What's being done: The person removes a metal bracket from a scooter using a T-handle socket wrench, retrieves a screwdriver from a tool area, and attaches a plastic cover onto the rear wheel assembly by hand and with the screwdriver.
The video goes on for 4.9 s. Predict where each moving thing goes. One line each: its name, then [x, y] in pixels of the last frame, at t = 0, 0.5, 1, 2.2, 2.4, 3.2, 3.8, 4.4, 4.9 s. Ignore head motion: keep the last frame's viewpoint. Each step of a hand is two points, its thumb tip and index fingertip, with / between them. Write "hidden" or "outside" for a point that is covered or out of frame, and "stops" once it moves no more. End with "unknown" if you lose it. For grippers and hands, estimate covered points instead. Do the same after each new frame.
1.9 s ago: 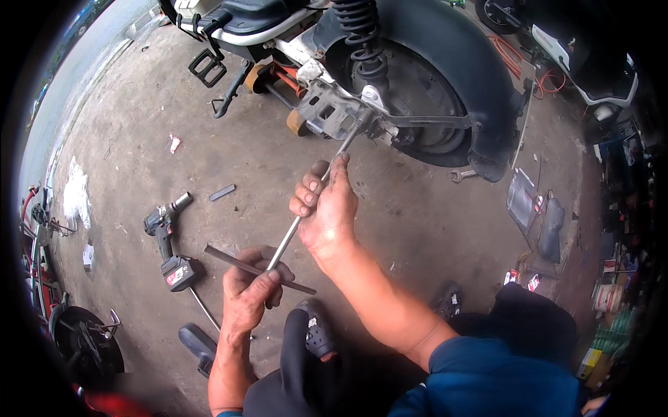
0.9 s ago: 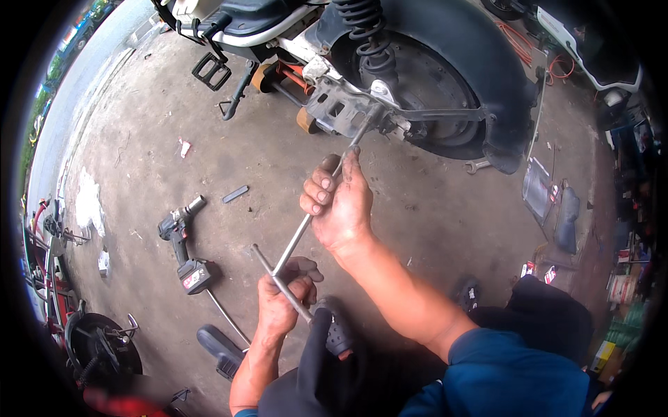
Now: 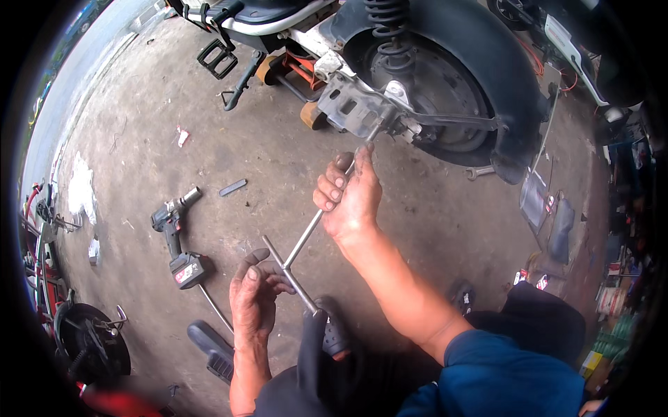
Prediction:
T-handle socket wrench: [324, 208] [314, 205] [311, 207] [315, 200] [320, 205] [309, 205] [313, 206] stops
left hand: [258, 267]/[268, 251] [289, 259]/[271, 239] [278, 255]/[280, 233] [277, 253]/[273, 229] [256, 270]/[272, 257] [269, 258]/[260, 229] [284, 262]/[265, 230] [267, 251]/[304, 246] [251, 263]/[305, 270]

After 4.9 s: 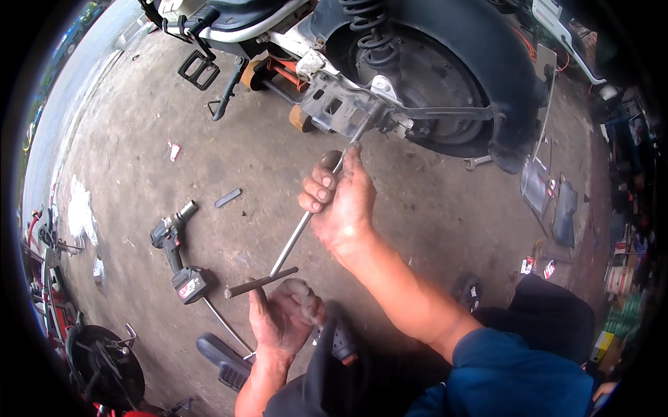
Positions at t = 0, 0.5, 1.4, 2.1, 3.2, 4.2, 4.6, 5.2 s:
T-handle socket wrench: [310, 212] [307, 208] [319, 206] [330, 215] [327, 223] [323, 223] [320, 224] [329, 225]
left hand: [248, 277]/[304, 280] [284, 260]/[282, 240] [266, 265]/[294, 264] [286, 263]/[292, 274] [304, 285]/[299, 261] [297, 281]/[288, 271] [286, 293]/[302, 277] [280, 270]/[288, 244]
right hand: [358, 146]/[335, 162] [356, 142]/[332, 155] [359, 144]/[338, 159] [372, 154]/[343, 169] [358, 173]/[333, 190] [359, 168]/[335, 186] [357, 165]/[332, 183] [370, 166]/[346, 183]

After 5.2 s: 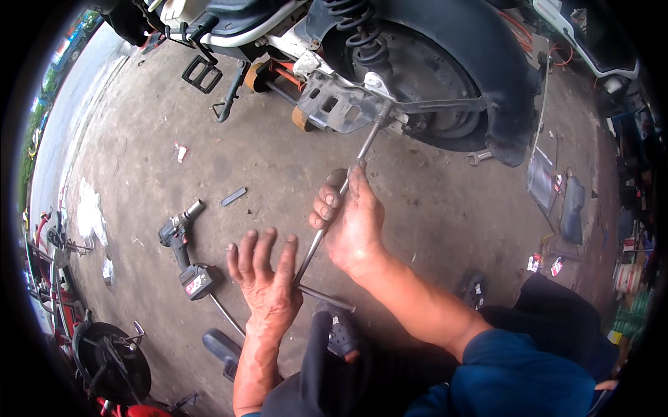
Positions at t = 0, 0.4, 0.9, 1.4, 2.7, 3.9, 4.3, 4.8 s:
T-handle socket wrench: [326, 221] [316, 222] [316, 218] [319, 221] [320, 217] [280, 192] [280, 179] [254, 175]
left hand: [280, 266]/[286, 240] [291, 275]/[292, 254] [266, 272]/[254, 261] [278, 292]/[239, 284] [281, 266]/[279, 231] [261, 257]/[257, 237] [259, 230]/[266, 238] [229, 218]/[231, 202]
right hand: [364, 161]/[341, 179] [359, 160]/[333, 179] [350, 164]/[326, 185] [353, 171]/[327, 192] [366, 153]/[341, 170] [308, 141]/[290, 151] [299, 128]/[290, 141] [267, 153]/[250, 166]

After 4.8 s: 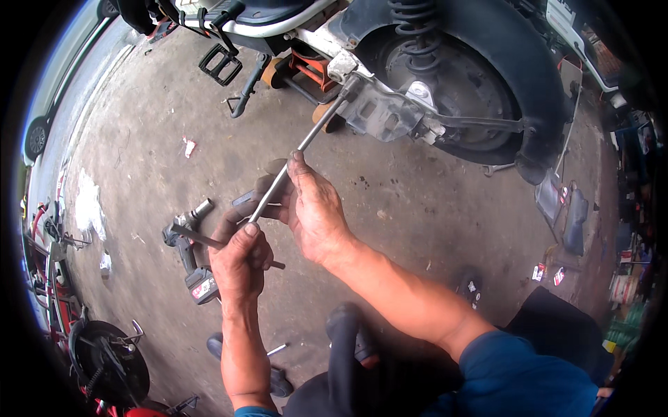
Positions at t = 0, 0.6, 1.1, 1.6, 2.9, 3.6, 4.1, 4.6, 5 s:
T-handle socket wrench: [280, 179] [280, 186] [283, 181] [283, 180] [283, 187] [282, 184] [286, 187] [280, 192] [287, 196]
left hand: [251, 225]/[252, 206] [238, 254]/[249, 242] [242, 243]/[227, 228] [230, 251]/[215, 239] [252, 246]/[247, 228] [236, 252]/[229, 237] [236, 252]/[228, 232] [238, 258]/[262, 248] [265, 245]/[253, 223]
right hand: [297, 156]/[276, 169] [299, 148]/[279, 161] [307, 140]/[283, 160] [307, 137]/[284, 153] [307, 144]/[286, 157] [312, 139]/[286, 153] [312, 146]/[289, 161] [312, 141]/[288, 157] [319, 142]/[294, 156]

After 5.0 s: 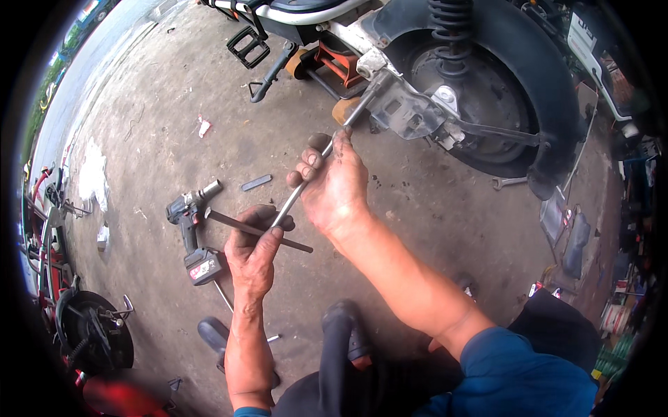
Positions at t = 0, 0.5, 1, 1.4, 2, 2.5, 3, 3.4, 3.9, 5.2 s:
T-handle socket wrench: [306, 180] [308, 165] [370, 199] [370, 199] [354, 207] [354, 212] [335, 213] [337, 226] [351, 251] [393, 280]
dark grey plastic cover: [214, 336] [214, 336] [214, 336] [214, 336] [214, 336] [214, 336] [214, 336] [214, 336] [234, 356] [394, 113]
left hand: [277, 227]/[267, 205] [285, 205]/[280, 188] [326, 244]/[326, 228] [325, 239]/[330, 228] [318, 242]/[325, 226] [304, 233]/[321, 243] [311, 218]/[317, 225] [308, 247]/[319, 233] [238, 371]/[219, 378] [349, 130]/[344, 122]
right hand: [343, 133]/[318, 142] [353, 112]/[329, 117] [401, 157]/[375, 162] [401, 154]/[375, 161] [392, 160]/[362, 171] [392, 161]/[370, 172] [386, 152]/[359, 164] [380, 169]/[354, 183] [353, 238]/[359, 249] [453, 172]/[426, 163]

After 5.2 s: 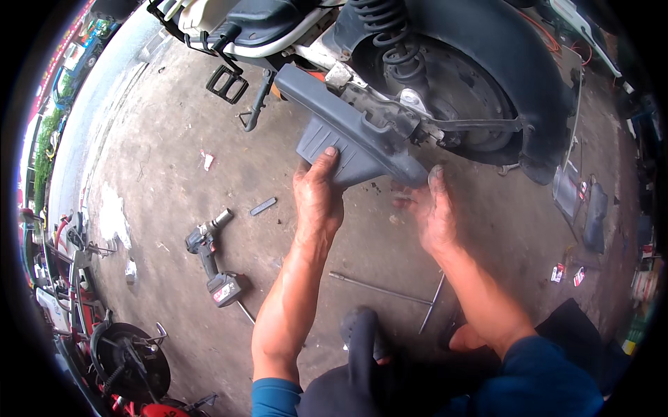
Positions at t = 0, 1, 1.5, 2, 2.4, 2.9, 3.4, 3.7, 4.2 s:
dark grey plastic cover: [350, 133] [358, 148] [359, 144] [348, 146] [348, 143] [352, 150] [357, 139] [359, 132] [357, 128]
left hand: [329, 149]/[328, 140] [312, 164]/[326, 150] [316, 163]/[331, 154] [306, 166]/[320, 150] [303, 165]/[317, 152] [306, 174]/[321, 163] [318, 170]/[324, 157] [324, 161]/[327, 160] [331, 154]/[336, 158]
right hand: [440, 171]/[416, 165] [400, 192]/[411, 168] [415, 177]/[417, 163] [398, 189]/[406, 167] [399, 180]/[406, 160] [409, 196]/[413, 173] [430, 163]/[416, 160] [440, 164]/[416, 159] [418, 170]/[417, 174]

